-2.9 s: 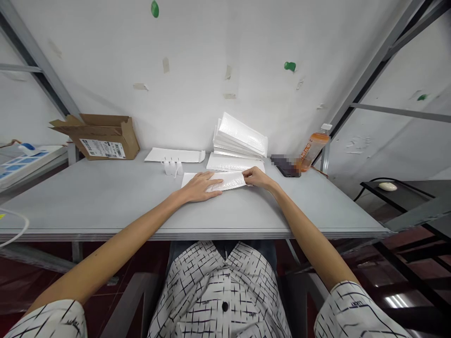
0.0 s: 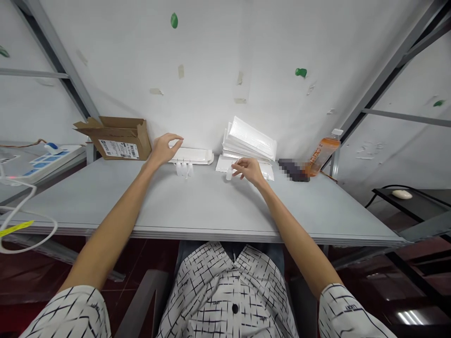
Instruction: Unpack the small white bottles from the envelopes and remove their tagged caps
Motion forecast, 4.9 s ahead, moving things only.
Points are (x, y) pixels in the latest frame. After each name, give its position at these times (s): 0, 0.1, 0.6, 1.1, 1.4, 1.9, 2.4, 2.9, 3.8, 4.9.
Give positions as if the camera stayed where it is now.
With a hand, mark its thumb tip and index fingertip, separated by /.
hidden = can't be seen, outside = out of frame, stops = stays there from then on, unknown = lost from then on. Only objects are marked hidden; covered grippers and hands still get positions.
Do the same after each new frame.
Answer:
white padded envelope: (253, 137) (253, 137) (253, 137) (253, 137) (253, 137) (253, 137) (249, 139) (251, 141) (233, 182) (239, 188)
small white bottle: (229, 175) (223, 175) (197, 170) stops
left hand: (182, 141)/(184, 140) (177, 142)/(180, 142) (172, 152)/(173, 158) (174, 154)/(175, 158) (167, 146)/(170, 146) (212, 168)/(212, 170) (216, 173)/(215, 177) (217, 174)/(214, 178) (227, 191)/(231, 179) (230, 202)/(231, 180)
right hand: (231, 165)/(235, 170) (226, 166)/(230, 170) (199, 166)/(201, 168) (197, 167)/(199, 165) (222, 166)/(223, 166) (259, 159)/(259, 155) (263, 147)/(258, 138) (265, 155)/(260, 144) (267, 178)/(265, 179) (262, 185)/(262, 174)

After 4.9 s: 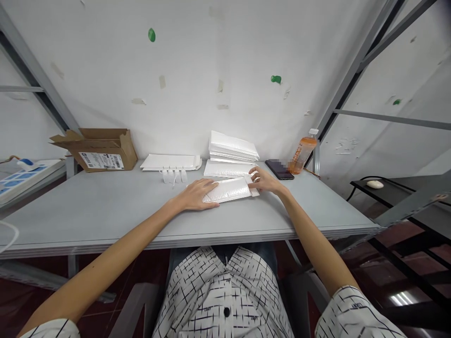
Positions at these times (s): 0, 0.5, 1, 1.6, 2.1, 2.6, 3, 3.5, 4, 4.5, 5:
white padded envelope: (225, 191) (226, 190) (229, 185) (226, 186) (227, 188) (223, 189) (199, 149) (172, 157) (165, 161) stops
pair of small white bottles: hidden hidden hidden hidden hidden (251, 174) (252, 175) (250, 174) (229, 177) (211, 189) (211, 189)
left hand: (218, 205)/(219, 184) (208, 195)/(217, 183) (212, 184)/(220, 176) (208, 188)/(216, 179) (207, 193)/(217, 183) (205, 194)/(213, 183) (187, 161)/(190, 148) (172, 158)/(169, 146) (197, 161)/(198, 158) (214, 192)/(216, 189) (217, 194)/(215, 195)
right hand: (248, 186)/(248, 175) (246, 189)/(243, 185) (245, 190)/(241, 183) (245, 197)/(240, 188) (246, 190)/(244, 190) (259, 171)/(257, 173) (261, 167)/(263, 169) (258, 169)/(259, 172) (237, 171)/(237, 174) (213, 180)/(212, 182) (216, 181)/(211, 176)

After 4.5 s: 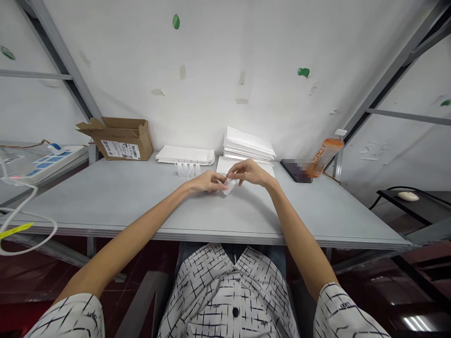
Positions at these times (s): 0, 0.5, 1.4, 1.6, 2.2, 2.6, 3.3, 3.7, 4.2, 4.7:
pair of small white bottles: (228, 186) (227, 186) (227, 184) (227, 183) (217, 174) (207, 171) stops
left hand: (229, 189)/(231, 186) (232, 192)/(229, 192) (234, 190)/(230, 189) (234, 189)/(230, 189) (203, 156)/(203, 153) (185, 144)/(186, 153) (190, 149)/(190, 157) (189, 150)/(190, 158) (216, 179)/(207, 187) (217, 182)/(210, 190)
right hand: (229, 177)/(228, 179) (232, 178)/(227, 172) (229, 179)/(227, 180) (230, 182)/(227, 179) (220, 166)/(219, 168) (208, 163)/(207, 165) (207, 163)/(205, 163) (211, 163)/(209, 159) (255, 172)/(255, 166) (256, 177)/(254, 169)

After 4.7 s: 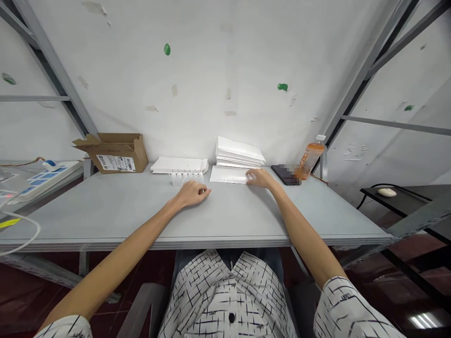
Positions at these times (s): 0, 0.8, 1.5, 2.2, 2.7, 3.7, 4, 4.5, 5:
white padded envelope: (237, 175) (242, 187) (242, 182) (240, 175) (241, 169) (244, 174) (244, 175) (245, 178) (243, 170)
left hand: (210, 189)/(204, 198) (238, 200)/(237, 185) (224, 195)/(232, 186) (217, 186)/(223, 184) (219, 180)/(223, 182) (224, 180)/(225, 183) (223, 179)/(224, 183) (223, 180)/(223, 184) (220, 176)/(221, 180)
right hand: (248, 182)/(246, 175) (248, 182)/(248, 184) (253, 176)/(252, 183) (258, 182)/(257, 184) (259, 176)/(258, 180) (255, 185)/(254, 187) (255, 188)/(254, 188) (255, 193)/(254, 192) (268, 172)/(268, 176)

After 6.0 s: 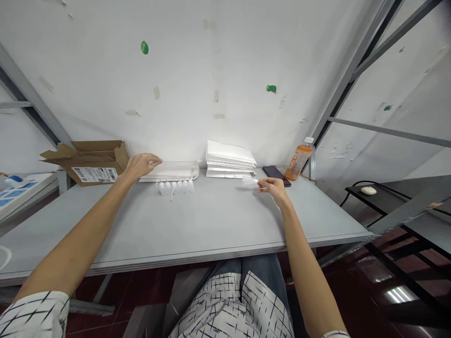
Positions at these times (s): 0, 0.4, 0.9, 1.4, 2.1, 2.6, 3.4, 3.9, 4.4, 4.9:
white padded envelope: (170, 170) (169, 153) (171, 171) stops
small white bottle: (249, 181) (246, 182) (244, 186) (241, 188) (210, 197) (204, 200) (202, 197) (201, 196) (160, 196) (145, 191)
small white bottle: (251, 186) (247, 187) (244, 188) (240, 190) (210, 193) (208, 200) (206, 197) (205, 196) (200, 195) (197, 186)
left hand: (164, 159)/(160, 161) (150, 144)/(149, 146) (160, 156)/(160, 156) (167, 178)/(168, 171) (208, 192)/(210, 183) (209, 206)/(210, 203) (211, 199)/(211, 197) (208, 197)/(205, 200) (167, 197)/(161, 201) (153, 191)/(149, 193)
right hand: (257, 181)/(259, 184) (254, 183)/(257, 186) (251, 185)/(255, 188) (250, 186)/(252, 189) (216, 187)/(217, 191) (206, 193)/(205, 198) (205, 195)/(207, 194) (208, 193)/(206, 194) (203, 199)/(202, 196) (201, 190)/(201, 187)

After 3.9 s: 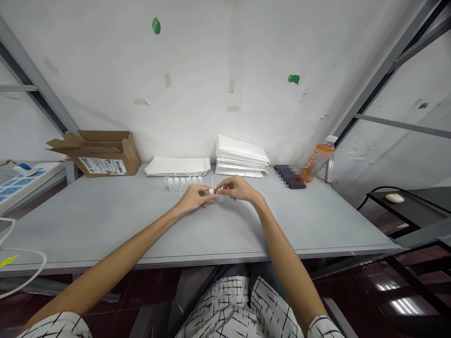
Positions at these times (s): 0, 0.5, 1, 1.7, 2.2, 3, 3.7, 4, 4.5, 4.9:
white padded envelope: (242, 147) (242, 147) (242, 147) (242, 147) (242, 147) (245, 146) (245, 195) (255, 197) (253, 191) (247, 204)
small white bottle: (211, 194) (169, 193) (153, 187) (163, 184) stops
small white bottle: (220, 197) (212, 195) (209, 184) (206, 182) (207, 180) (207, 180) (207, 180) (207, 180) (207, 180) hidden
left hand: (219, 196)/(215, 199) (177, 194)/(169, 198) (161, 186)/(156, 188) (168, 191)/(166, 182) (188, 187)/(186, 188) (220, 202)/(219, 207) (230, 203)/(221, 201) (228, 204)/(239, 194) (223, 189)/(228, 184) (226, 194)/(227, 185)
right hand: (219, 192)/(217, 193) (213, 198)/(212, 194) (211, 187)/(211, 184) (208, 188)/(207, 183) (244, 166)/(241, 163) (256, 154)/(247, 145) (252, 203)/(251, 194) (267, 186)/(268, 191) (289, 171)/(275, 187) (272, 190)/(268, 183)

